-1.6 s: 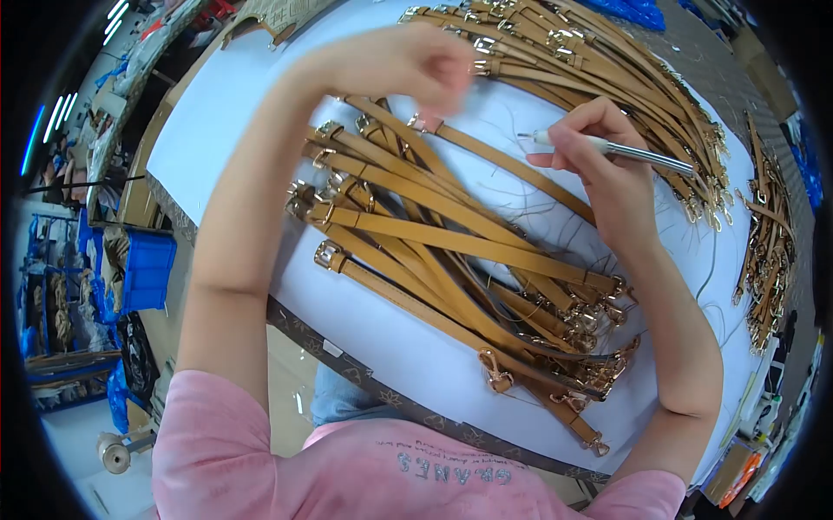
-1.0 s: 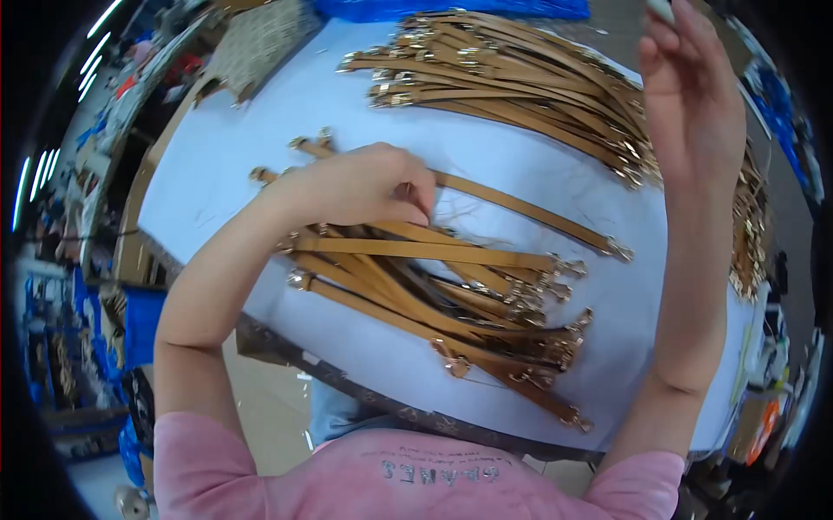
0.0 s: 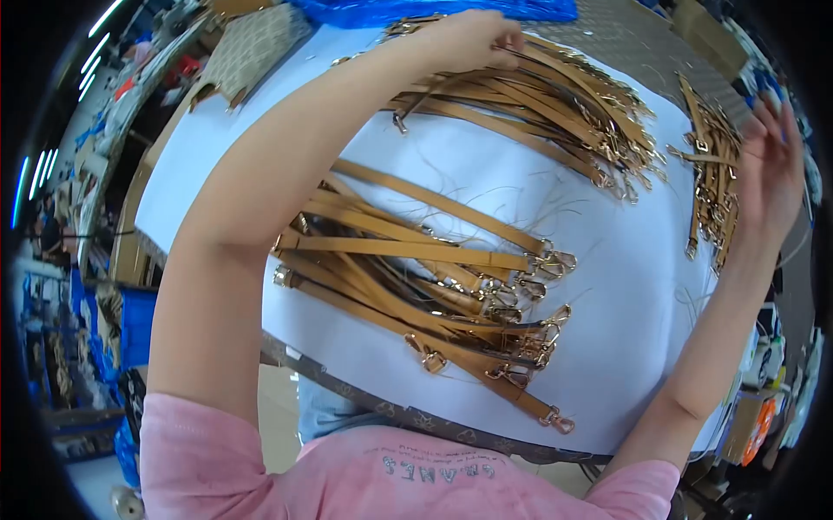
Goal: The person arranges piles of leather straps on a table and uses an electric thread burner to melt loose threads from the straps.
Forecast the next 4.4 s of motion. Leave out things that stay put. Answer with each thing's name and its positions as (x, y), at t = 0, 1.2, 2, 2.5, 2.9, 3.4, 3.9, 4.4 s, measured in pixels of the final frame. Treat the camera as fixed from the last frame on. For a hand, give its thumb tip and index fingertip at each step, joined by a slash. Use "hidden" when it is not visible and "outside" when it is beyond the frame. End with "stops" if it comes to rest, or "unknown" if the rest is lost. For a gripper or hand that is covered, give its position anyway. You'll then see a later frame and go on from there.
silver and white electric thread burner: hidden (546, 189) (550, 182) (557, 195) (548, 199) (565, 183) (568, 176) (560, 178)
tan leather strap with gold clasp: (429, 198) (416, 174) (422, 175) (422, 175) (426, 175) (431, 181) (424, 179) (421, 176)
left hand: (516, 76)/(504, 60) (458, 193)/(460, 189) (466, 190)/(464, 186) (475, 195)/(471, 193) (478, 188)/(471, 191) (461, 195)/(466, 181) (472, 196)/(474, 193) (469, 180)/(468, 181)
right hand: (788, 127)/(773, 94) (492, 190)/(505, 188) (497, 187)/(510, 189) (503, 198)/(519, 198) (493, 206)/(509, 202) (516, 179)/(522, 177) (526, 170)/(526, 167) (510, 175)/(517, 175)

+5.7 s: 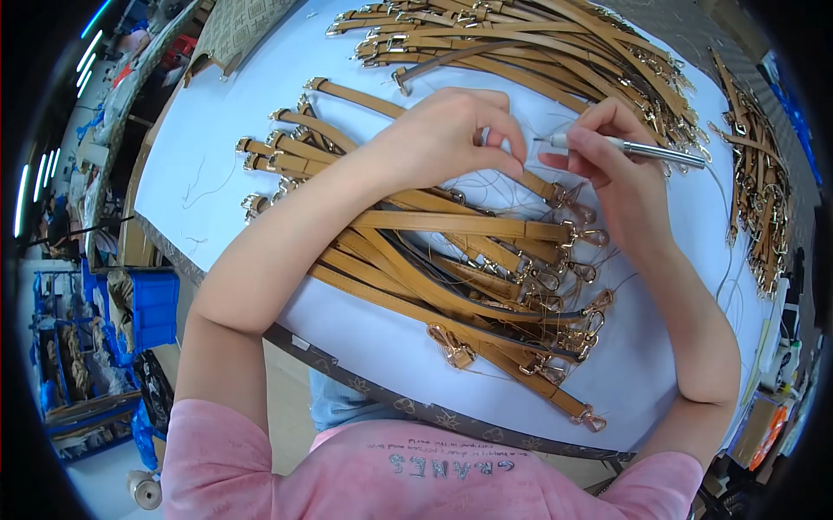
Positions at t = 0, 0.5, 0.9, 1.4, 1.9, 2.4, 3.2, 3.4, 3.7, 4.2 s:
silver and white electric thread burner: (622, 147) (600, 164) (600, 165) (646, 144) (652, 151) (629, 162) (594, 176) (592, 177) (593, 173) (583, 175)
tan leather strap with gold clasp: (442, 133) (448, 133) (453, 133) (446, 113) stops
tan leather strap with gold clasp: (440, 222) (440, 222) (440, 222) (440, 222) (424, 150) (431, 144) (421, 140) stops
left hand: (511, 169)/(517, 157) (511, 143)/(506, 151) (514, 143)/(506, 151) (507, 151)/(500, 129) (465, 171)/(468, 157) (488, 190)/(488, 182) (491, 161)/(489, 157) (491, 161)/(489, 157) (482, 159)/(480, 158) (486, 155)/(479, 155)
right hand: (569, 138)/(580, 142) (538, 163)/(553, 160) (536, 164)/(554, 162) (593, 117)/(597, 116) (602, 126)/(600, 121) (575, 149)/(583, 153) (527, 180)/(549, 177) (526, 181)/(548, 178) (524, 174)/(541, 172) (519, 182)/(534, 174)

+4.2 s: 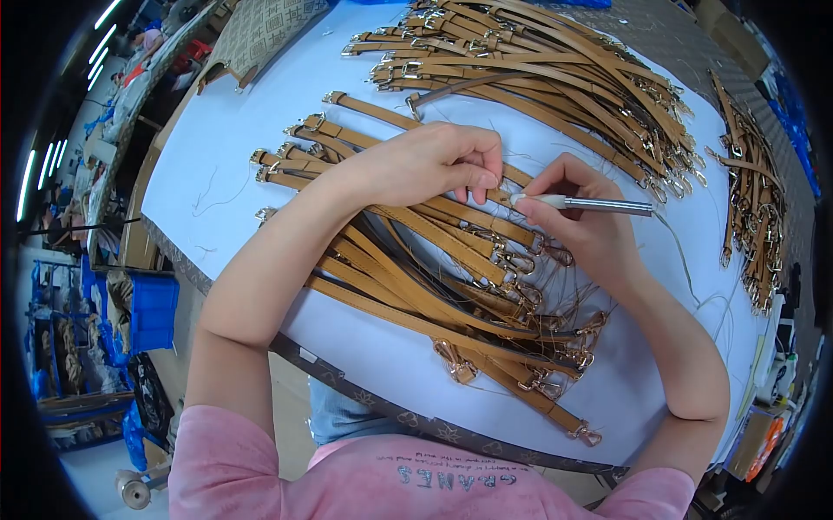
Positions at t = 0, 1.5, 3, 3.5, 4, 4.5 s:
silver and white electric thread burner: (582, 204) (591, 201) (591, 207) (591, 207) (634, 186) (619, 177)
tan leather strap with gold clasp: hidden hidden hidden hidden (420, 191) (422, 170)
left hand: (493, 184)/(486, 184) (502, 177)/(494, 188) (506, 185)/(500, 196) (511, 184)/(500, 194) (479, 212)/(489, 196) (505, 193)/(508, 187)
right hand: (522, 210)/(537, 203) (529, 198)/(544, 195) (529, 205)/(548, 203) (529, 206)/(547, 202) (586, 162)/(594, 161) (566, 165)/(577, 169)

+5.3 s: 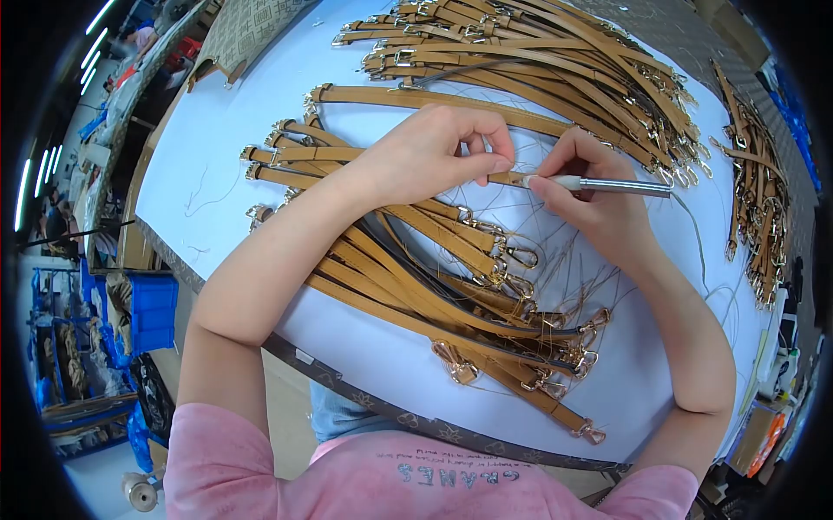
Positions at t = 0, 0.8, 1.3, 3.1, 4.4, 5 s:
silver and white electric thread burner: (596, 185) (613, 180) (625, 168) hidden (605, 189) (597, 193)
tan leather strap with gold clasp: (410, 161) (419, 162) (430, 164) (418, 170) (417, 185) (418, 186)
left hand: (507, 167)/(502, 167) (522, 176)/(514, 169) (497, 122)/(488, 114) (506, 154)/(499, 178) (508, 178)/(498, 185) (509, 164)/(500, 181)
right hand: (533, 188)/(553, 181) (553, 186)/(572, 179) (567, 164)/(581, 167) unknown

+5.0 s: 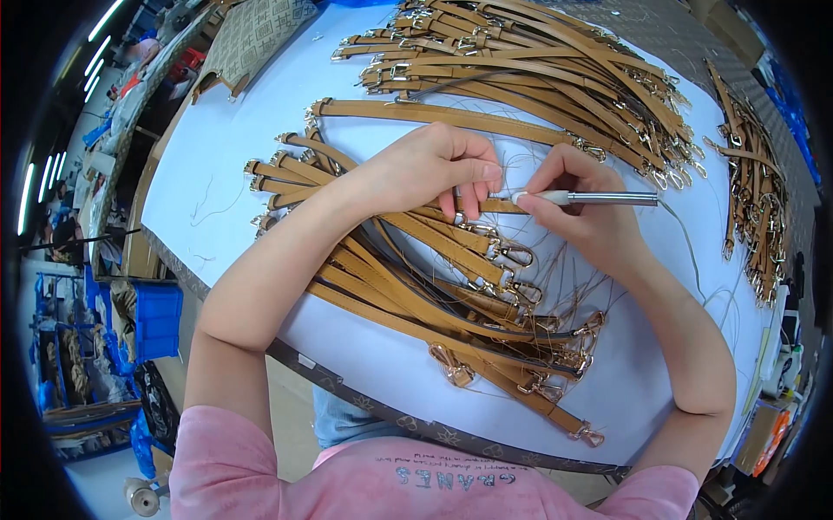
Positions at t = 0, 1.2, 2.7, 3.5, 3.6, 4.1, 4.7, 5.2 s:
silver and white electric thread burner: (586, 198) (634, 181) (602, 182) (590, 198) (596, 192) (607, 187) (589, 192) (588, 193)
tan leather strap with gold clasp: (414, 196) (396, 113) stops
tan leather strap with gold clasp: hidden (374, 211) (415, 192) stops
left hand: (499, 172)/(492, 189) (390, 172)/(398, 167) (505, 199)/(492, 187) (501, 194)/(489, 179) (493, 193)/(479, 176) (495, 199)/(494, 188) (492, 184)/(484, 188) (493, 183)/(485, 187)
right hand: (523, 206)/(542, 200) (583, 160)/(590, 155) (540, 190)/(556, 186) (528, 204)/(550, 200) (535, 197)/(554, 194) (542, 192)/(560, 188) (525, 200)/(546, 196) (522, 201)/(544, 196)

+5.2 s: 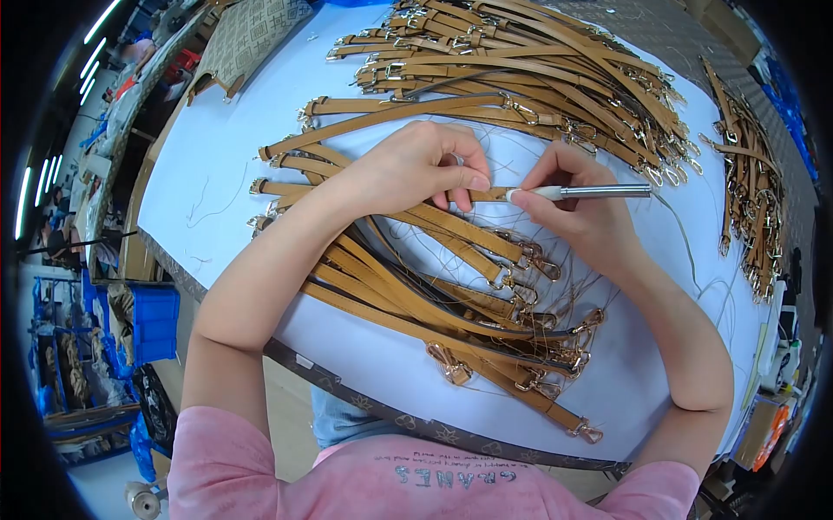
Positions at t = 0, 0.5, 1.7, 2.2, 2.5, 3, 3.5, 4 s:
silver and white electric thread burner: (581, 192) (635, 167) (585, 187) (614, 160) (594, 186) (590, 188) (615, 169) (607, 168)
left hand: (486, 183)/(478, 187) (479, 187)/(485, 168) (494, 166)/(487, 176) (504, 199)/(501, 182) (499, 181)/(494, 183) (500, 169)/(492, 182) (490, 127)/(485, 142) (487, 149)/(479, 135)
right hand: (515, 200)/(536, 196) (569, 154)/(576, 146) (526, 191)/(541, 188) (572, 151)/(580, 154) (535, 191)/(553, 186) (531, 195)/(547, 192) (560, 162)/(569, 163) (552, 163)/(564, 164)

